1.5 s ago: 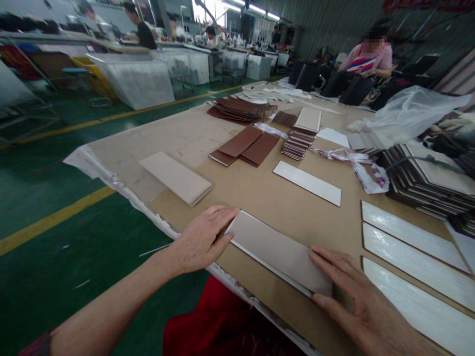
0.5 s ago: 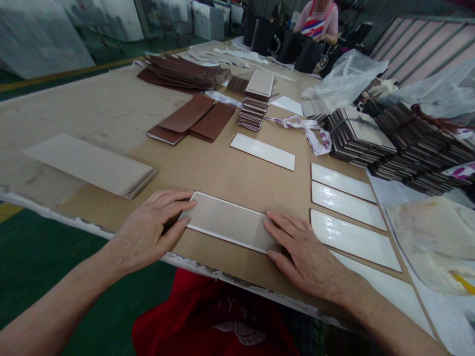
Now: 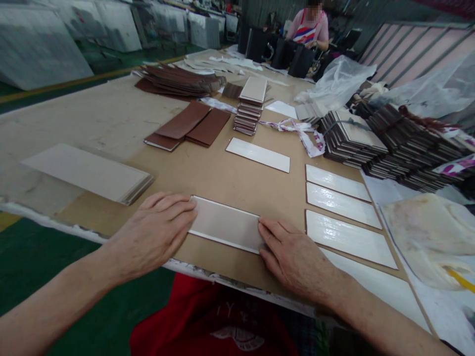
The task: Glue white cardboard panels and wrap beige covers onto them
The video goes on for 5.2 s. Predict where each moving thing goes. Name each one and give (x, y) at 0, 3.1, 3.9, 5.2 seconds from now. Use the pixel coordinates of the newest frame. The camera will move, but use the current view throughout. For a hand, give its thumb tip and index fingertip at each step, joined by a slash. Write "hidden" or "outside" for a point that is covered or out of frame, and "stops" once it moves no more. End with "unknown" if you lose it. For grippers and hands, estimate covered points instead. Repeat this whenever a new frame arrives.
beige cover sheet: (226, 224) (257, 85) stops
white cardboard panel: (226, 225) (257, 86) stops
white cardboard panel: (258, 154) (257, 153) (239, 231) (239, 231)
beige cover sheet: (86, 171) (86, 171) (96, 176) (77, 165)
left hand: (191, 229)/(203, 215) (181, 230)/(186, 202) (92, 197)/(129, 165) (81, 186)/(113, 160)
right hand: (260, 253)/(254, 229) (262, 162)/(264, 146) (265, 252)/(251, 227) (279, 265)/(261, 248)

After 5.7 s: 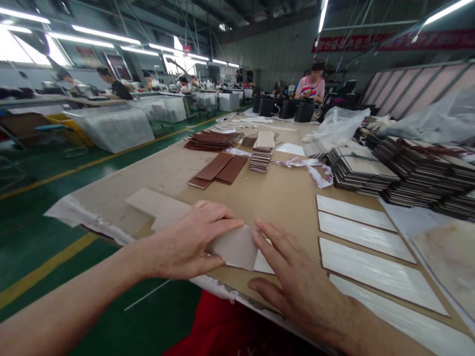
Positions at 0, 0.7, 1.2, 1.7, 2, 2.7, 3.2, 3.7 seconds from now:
white cardboard panel: (263, 262) (263, 262) (263, 262) (263, 262) (263, 262) (250, 256) stops
beige cover sheet: (208, 234) (287, 204) (259, 251) (248, 249) stops
left hand: (224, 254)/(244, 225) (213, 253)/(216, 212) (214, 261)/(221, 225) (213, 262)/(220, 225) (214, 261)/(222, 228) (214, 259)/(223, 237) stops
right hand: (261, 275)/(253, 235) (323, 243)/(321, 214) (306, 273)/(293, 241) (296, 271)/(283, 242) (295, 271)/(282, 242) (294, 273)/(279, 243) (297, 277)/(280, 245) (298, 272)/(279, 249)

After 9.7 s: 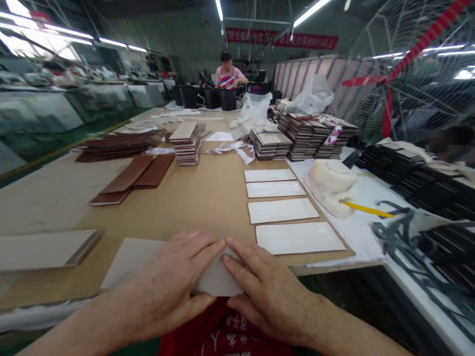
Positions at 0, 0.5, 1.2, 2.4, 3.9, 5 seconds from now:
white cardboard panel: (300, 237) (300, 237) (297, 240) (205, 247) (206, 250) (201, 250)
beige cover sheet: (167, 267) (355, 196) (346, 200) (212, 243) (201, 245) (198, 246)
left hand: (207, 291)/(229, 252) (263, 252)/(259, 222) (271, 258)/(267, 229) (161, 269)/(163, 227) (161, 263)/(168, 240) (161, 265)/(173, 247)
right hand: (234, 304)/(222, 260) (376, 249)/(382, 227) (376, 255)/(380, 235) (247, 245)/(237, 224) (243, 249)/(230, 230) (235, 255)/(229, 235)

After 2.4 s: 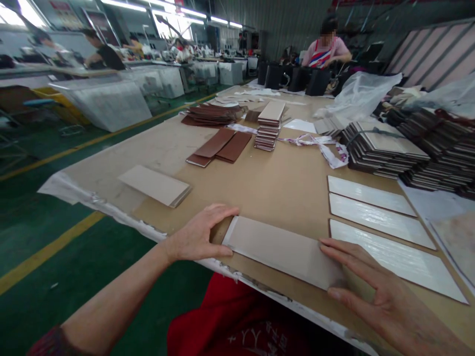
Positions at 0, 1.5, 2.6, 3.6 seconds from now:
beige cover sheet: (282, 251) (270, 248) (267, 247) (273, 250)
left hand: (232, 253)/(240, 211) (230, 245)/(241, 225) (230, 247)/(243, 234) (233, 277)/(247, 234)
right hand: (332, 283)/(321, 247) (320, 281)/(306, 248) (311, 286)/(304, 253) (320, 326)/(312, 259)

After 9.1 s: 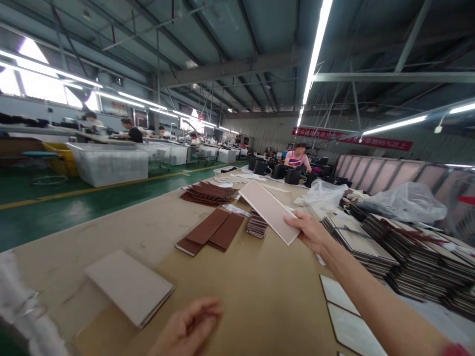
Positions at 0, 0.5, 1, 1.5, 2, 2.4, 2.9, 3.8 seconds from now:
white cardboard panel: (270, 211) (262, 291) (268, 323) outside outside outside outside outside
beige cover sheet: (270, 210) (262, 290) (268, 321) outside outside outside outside outside
right hand: (283, 216)/(281, 215) (295, 303)/(290, 297) (269, 300)/(257, 281) outside/(226, 344) (220, 349)/(206, 336) (215, 342)/(213, 330) (217, 340)/(213, 333) (214, 343)/(217, 336)

